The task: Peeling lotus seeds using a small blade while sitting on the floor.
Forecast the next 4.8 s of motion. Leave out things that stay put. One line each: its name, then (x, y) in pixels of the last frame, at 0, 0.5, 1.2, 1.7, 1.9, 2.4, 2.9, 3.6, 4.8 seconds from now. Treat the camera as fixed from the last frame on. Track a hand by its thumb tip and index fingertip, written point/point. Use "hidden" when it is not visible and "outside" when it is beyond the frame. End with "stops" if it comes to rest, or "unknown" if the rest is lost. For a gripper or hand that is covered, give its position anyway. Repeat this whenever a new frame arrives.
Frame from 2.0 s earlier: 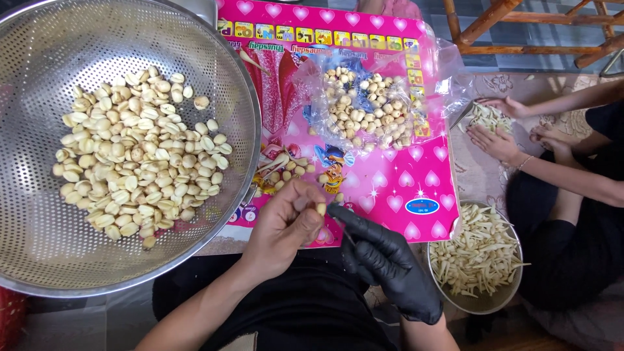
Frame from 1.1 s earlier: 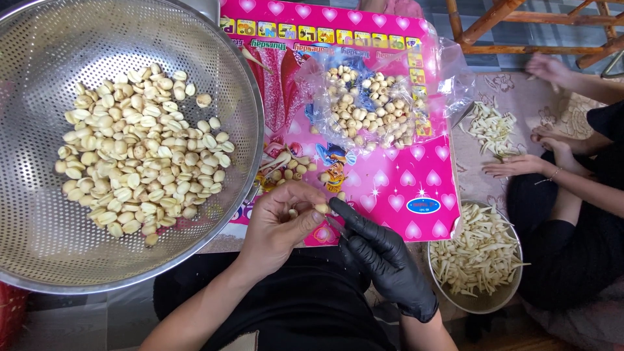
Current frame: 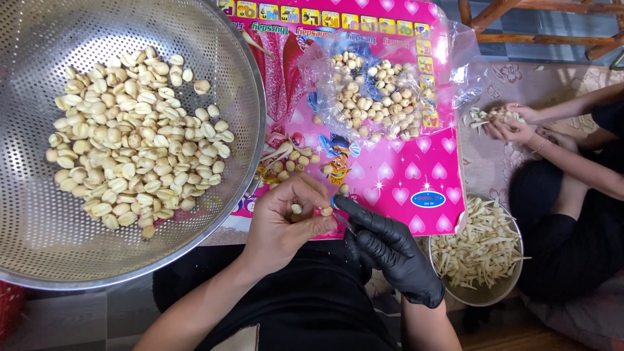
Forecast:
utility knife with orange handle: (347, 226) (346, 229) (348, 227) (346, 227) (355, 222) (368, 218) (329, 167) (362, 188) (347, 162)
pale lotus seed: (327, 211) (327, 210) (328, 207) (326, 203) (324, 202) (294, 183) hidden hidden hidden
left hand: (335, 225)/(324, 211) (333, 222)/(325, 213) (335, 220)/(330, 206) (325, 217)/(326, 202) (327, 215)/(331, 202) (291, 187)/(294, 174) (295, 180)/(304, 175) (329, 198)/(328, 178) (312, 188)/(323, 185)
right hand: (358, 237)/(342, 204) (357, 242)/(342, 210) (358, 243)/(342, 209) (357, 237)/(342, 208) (358, 232)/(342, 198) (368, 220)/(354, 186) (323, 177)/(328, 160) (344, 184)/(348, 189) (346, 174)/(346, 162)

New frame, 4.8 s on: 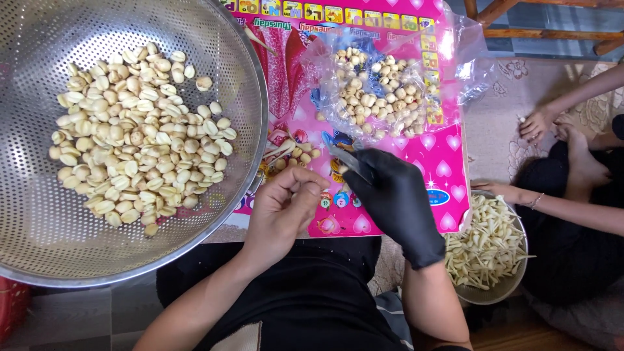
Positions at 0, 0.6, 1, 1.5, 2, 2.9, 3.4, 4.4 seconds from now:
utility knife with orange handle: (351, 162) (375, 186) (351, 229) (350, 227) (347, 224) (349, 242) (384, 187) (373, 172)
left hand: (315, 188)/(327, 186) (333, 205)/(329, 190) (336, 217)/(320, 202) (331, 214)/(321, 200) (324, 211)/(318, 197) (310, 199)/(311, 187) (297, 188)/(305, 183) (310, 197)/(307, 193)
right hand: (350, 175)/(349, 162) (369, 193)/(343, 171) (352, 241)/(336, 195) (352, 241)/(338, 193) (350, 238)/(337, 198) (341, 230)/(330, 186) (366, 199)/(366, 181) (336, 181)/(333, 182)

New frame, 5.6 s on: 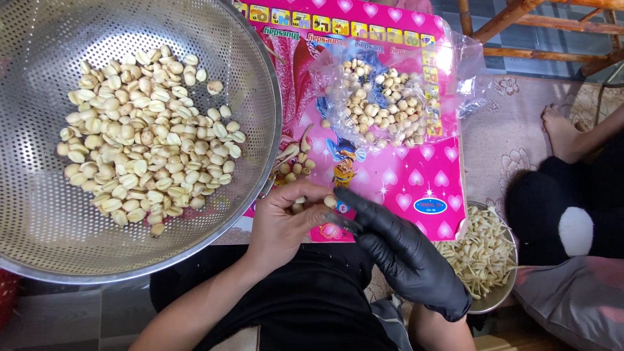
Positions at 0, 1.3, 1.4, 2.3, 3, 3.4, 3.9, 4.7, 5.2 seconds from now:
utility knife with orange handle: (349, 225) (368, 226) (368, 224) (320, 158) (381, 194) (361, 208) (380, 206) (458, 285) (468, 286)
left hand: (334, 213)/(336, 199) (340, 221)/(342, 199) (335, 215)/(342, 196) (273, 171)/(282, 201) (322, 193)/(326, 188) (319, 201)/(320, 195) (306, 195)/(312, 196) (358, 186)/(360, 185) (363, 180)/(361, 179)
right hand: (362, 241)/(345, 197) (372, 237)/(354, 204) (375, 233)/(356, 198) (318, 166)/(319, 151) (350, 203)/(344, 189) (343, 217)/(336, 185) (369, 208)/(380, 191) (452, 219)/(444, 219) (457, 215)/(457, 223)

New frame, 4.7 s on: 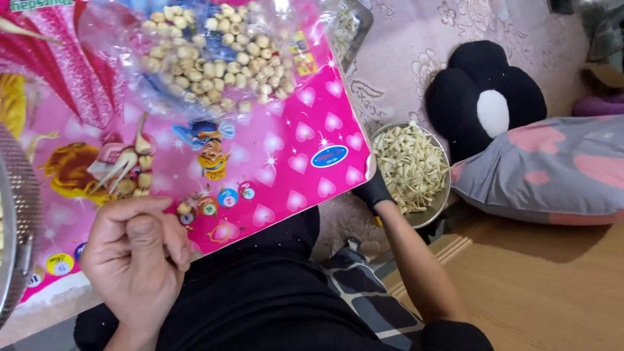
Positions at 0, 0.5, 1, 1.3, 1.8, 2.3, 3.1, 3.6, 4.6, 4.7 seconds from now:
utility knife with orange handle: (378, 221) (387, 219) (396, 216) (402, 214) (372, 232) (292, 281) (257, 302) (205, 293) (237, 292) (231, 288)
pale lotus seed: hidden hidden hidden hidden (296, 289) (239, 289) (182, 311) (150, 297) (154, 315) (153, 313)
left hand: (147, 214)/(158, 208) (151, 202)/(159, 196) (138, 233)/(139, 221) (213, 281)/(223, 275) (233, 334)/outside unknown
right hand: (353, 159)/(348, 161) (363, 149)/(367, 155) (384, 186)/(383, 189) (372, 182)/(368, 183) (294, 306)/(289, 289) (242, 306)/(236, 285) (243, 319)/(207, 260) (225, 310)/(195, 263) (250, 302)/(219, 264) (250, 301)/(220, 265)

